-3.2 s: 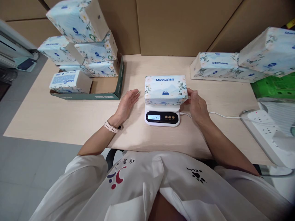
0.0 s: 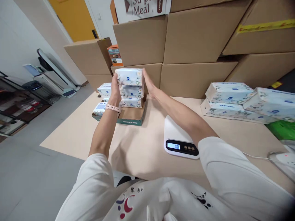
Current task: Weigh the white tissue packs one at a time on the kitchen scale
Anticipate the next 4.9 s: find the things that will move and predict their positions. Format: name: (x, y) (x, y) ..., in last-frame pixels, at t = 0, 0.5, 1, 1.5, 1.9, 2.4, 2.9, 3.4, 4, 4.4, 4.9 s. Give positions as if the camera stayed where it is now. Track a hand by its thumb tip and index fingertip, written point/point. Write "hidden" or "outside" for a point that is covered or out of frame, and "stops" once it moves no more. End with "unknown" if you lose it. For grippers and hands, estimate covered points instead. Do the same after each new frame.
white tissue pack: (130, 77) (186, 117) (186, 121) stops
left hand: (113, 68)/(122, 71) (171, 131)/(170, 112) (158, 121)/(158, 115) (156, 119)/(159, 117) (156, 119)/(160, 117) (156, 118)/(159, 118) (156, 118)/(160, 118) (156, 119)/(160, 118) (156, 119)/(162, 121) (156, 118)/(162, 123) (156, 118)/(160, 129)
right hand: (145, 67)/(129, 69) (191, 128)/(201, 104) (226, 123)/(214, 111) (224, 121)/(205, 116) (225, 121)/(203, 117) (232, 119)/(206, 117) (233, 119)/(208, 117) (233, 119)/(208, 118) (231, 118)/(207, 123) (230, 118)/(208, 127) (230, 118)/(210, 131)

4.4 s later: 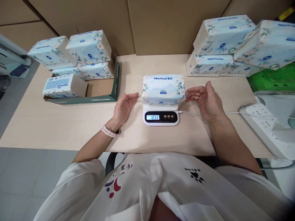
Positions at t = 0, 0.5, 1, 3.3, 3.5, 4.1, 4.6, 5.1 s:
white tissue pack: (89, 47) (89, 47) (89, 47) (92, 42) (132, 51) (161, 88) stops
left hand: (127, 91)/(136, 96) (126, 91)/(133, 105) (127, 92)/(136, 85) (73, 41)/(88, 44) (112, 74)/(120, 60) (140, 103)/(138, 89) (129, 98)/(136, 92) (128, 97)/(138, 92)
right hand: (213, 76)/(188, 91) (213, 75)/(189, 96) (206, 81)/(185, 84) unknown

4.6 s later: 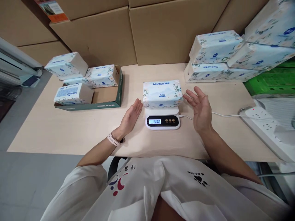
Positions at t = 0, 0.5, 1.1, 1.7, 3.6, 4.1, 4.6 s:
white tissue pack: (162, 94) (162, 94) (162, 94) (162, 94) (162, 94) (191, 74) (231, 28)
left hand: (133, 103)/(139, 98) (131, 102)/(140, 98) (132, 102)/(140, 98) (131, 102)/(140, 98) (129, 101)/(134, 94) (183, 89)/(167, 55) (217, 37)/(205, 13)
right hand: (207, 95)/(193, 87) (213, 92)/(193, 87) (211, 93)/(188, 90) (210, 93)/(187, 91) unknown

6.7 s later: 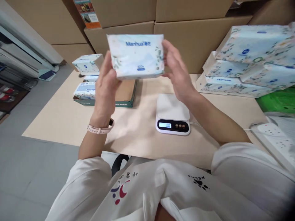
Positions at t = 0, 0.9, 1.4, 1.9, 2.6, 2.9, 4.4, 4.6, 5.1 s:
white tissue pack: (136, 56) (178, 100) (178, 100) (178, 100) (178, 100) (178, 100) (249, 101) stops
white tissue pack: (85, 91) (85, 91) (85, 91) (85, 91) (85, 91) (85, 91) (85, 91) (85, 91) (97, 90)
left hand: (123, 67)/(120, 52) (149, 101)/(147, 93) (144, 99)/(150, 93) (145, 100)/(151, 95) (144, 100)/(153, 96) (144, 100)/(154, 97) (243, 101)/(230, 87) (143, 64)/(142, 53) (87, 88)/(84, 93)
right hand: (168, 52)/(159, 43) (219, 101)/(207, 94) (223, 104)/(207, 95) (225, 104)/(201, 100) (221, 104)/(200, 101) (222, 104)/(199, 101) (257, 102)/(275, 95) (256, 100)/(283, 87) (165, 96)/(162, 87)

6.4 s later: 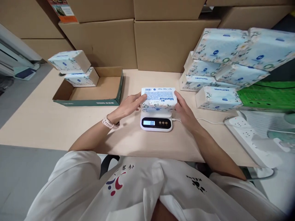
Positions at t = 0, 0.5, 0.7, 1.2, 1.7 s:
left hand: (147, 93)/(149, 95) (127, 95)/(136, 95) stops
right hand: (175, 104)/(174, 91) (194, 101)/(188, 93) (190, 102)/(183, 95) (189, 104)/(181, 96) (191, 103)/(181, 97)

